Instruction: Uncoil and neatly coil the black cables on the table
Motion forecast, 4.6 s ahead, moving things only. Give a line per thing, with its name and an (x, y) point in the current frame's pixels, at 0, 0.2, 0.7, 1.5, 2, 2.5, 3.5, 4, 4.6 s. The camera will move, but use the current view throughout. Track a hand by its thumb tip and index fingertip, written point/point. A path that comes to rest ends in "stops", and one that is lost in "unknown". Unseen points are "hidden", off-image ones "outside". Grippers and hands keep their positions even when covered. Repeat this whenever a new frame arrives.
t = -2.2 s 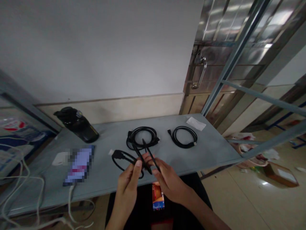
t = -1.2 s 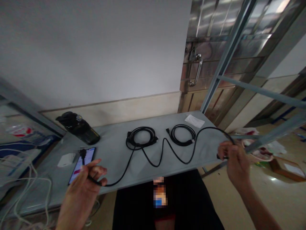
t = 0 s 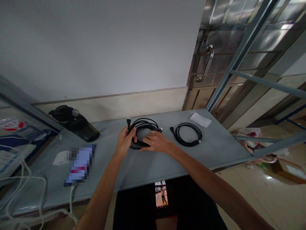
left hand: (138, 128)/(137, 129) (138, 129)/(136, 128) (136, 131)/(134, 127) (136, 133)/(136, 125) (142, 134)/(145, 135) (145, 142)/(146, 139) (140, 133)/(142, 134) (137, 132)/(140, 131) (137, 131)/(140, 130)
right hand: (139, 153)/(146, 144) (141, 149)/(147, 143) (143, 150)/(146, 139) (143, 150)/(150, 142) (145, 145)/(149, 139) (146, 142)/(149, 137) (177, 140)/(182, 140) (178, 140)/(183, 142) (178, 139)/(183, 143)

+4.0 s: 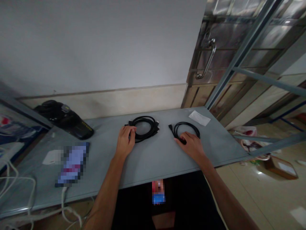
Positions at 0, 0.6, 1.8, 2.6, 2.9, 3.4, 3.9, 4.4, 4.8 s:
black cable: (186, 132) (186, 131) (195, 140) (192, 154) (191, 155) (176, 151) (177, 171) (141, 170) (125, 177)
left hand: (133, 130)/(137, 130) (133, 130)/(137, 129) (173, 160)/(174, 152) (163, 158)/(166, 157) (157, 155)/(152, 146) (92, 159)/(84, 153) (96, 163)/(86, 152) (116, 171)/(113, 160) (105, 169)/(107, 161)
right hand: (176, 138)/(181, 141) (176, 137)/(181, 141) (197, 150)/(190, 159) (207, 165)/(199, 178) (202, 165)/(191, 177) unknown

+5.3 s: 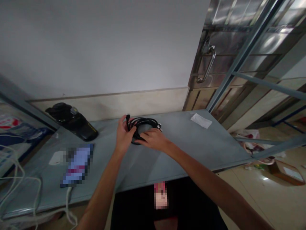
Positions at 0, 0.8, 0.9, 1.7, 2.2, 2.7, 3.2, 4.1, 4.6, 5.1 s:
black cable: (143, 128) (144, 129) (145, 130) (152, 136) stops
left hand: (138, 127)/(128, 116) (137, 128)/(132, 118) (137, 127)/(133, 119) (143, 127)/(143, 126) (146, 129)/(147, 128) (143, 127)/(146, 130) stops
right hand: (136, 144)/(141, 140) (141, 147)/(143, 136) (141, 147)/(144, 137) (166, 114)/(162, 124) (168, 112)/(165, 122) (169, 112)/(166, 121) (169, 112)/(166, 121) (169, 112)/(166, 121) (169, 112)/(166, 122) (165, 114)/(164, 124)

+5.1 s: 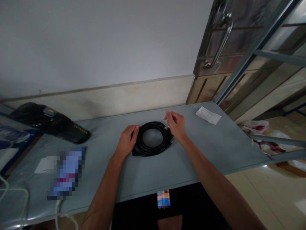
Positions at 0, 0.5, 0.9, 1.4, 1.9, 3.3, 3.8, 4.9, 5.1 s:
black cable: (153, 137) (152, 136) (152, 129) (152, 129) (161, 125) hidden (148, 110) (150, 117) (151, 115)
bundle of coiled black cables: (152, 141) (151, 140) (152, 132) (153, 132) (160, 128) (193, 128) stops
left hand: (139, 128)/(143, 129) (137, 127)/(140, 128) (133, 126)/(135, 125) (133, 126)/(136, 124) (136, 129)/(138, 126) (158, 147)/(157, 137) (159, 161)/(162, 153) (151, 132)/(146, 131) (151, 131)/(130, 117)
right hand: (165, 111)/(164, 122) (145, 158)/(150, 146) (144, 146)/(149, 138) (147, 138)/(151, 138) (157, 130)/(161, 132) unknown

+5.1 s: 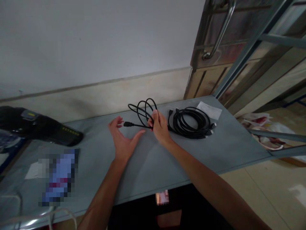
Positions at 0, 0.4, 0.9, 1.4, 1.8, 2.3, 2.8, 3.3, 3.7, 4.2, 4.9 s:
black cable: (144, 114) (134, 118) (130, 118) (149, 109) (189, 112) (137, 120) (128, 127) (131, 128) (129, 128) (129, 132) (127, 133)
left hand: (145, 131)/(122, 117) (142, 131)/(143, 124) (108, 121)/(121, 119) (106, 122)/(115, 122) (103, 122)/(109, 125) (108, 120)/(116, 123) (112, 119)/(121, 122) (126, 122)/(125, 121) (121, 126)/(113, 121) (118, 128)/(115, 121) (115, 123)/(116, 123)
right hand: (154, 110)/(153, 120) (140, 122)/(140, 128) (147, 118)/(146, 126) (206, 105)/(192, 116) outside (150, 126)/(147, 128) (124, 143)/(127, 140) (126, 145)/(129, 139) (128, 142)/(129, 140) (123, 146)/(130, 143) (128, 134)/(131, 137)

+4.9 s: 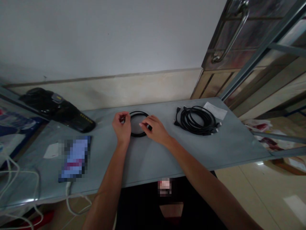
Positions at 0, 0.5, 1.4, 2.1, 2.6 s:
black cable: (198, 119) (198, 119) (209, 115) (209, 116) (248, 114)
left hand: (128, 114)/(128, 114) (129, 113)/(128, 114) (131, 114)/(130, 116) (131, 114)/(130, 116) (142, 123)/(141, 123)
right hand: (140, 125)/(142, 128) (174, 120)/(175, 118) (201, 121)/(200, 121) (200, 122)/(203, 125) (252, 118)/(243, 126)

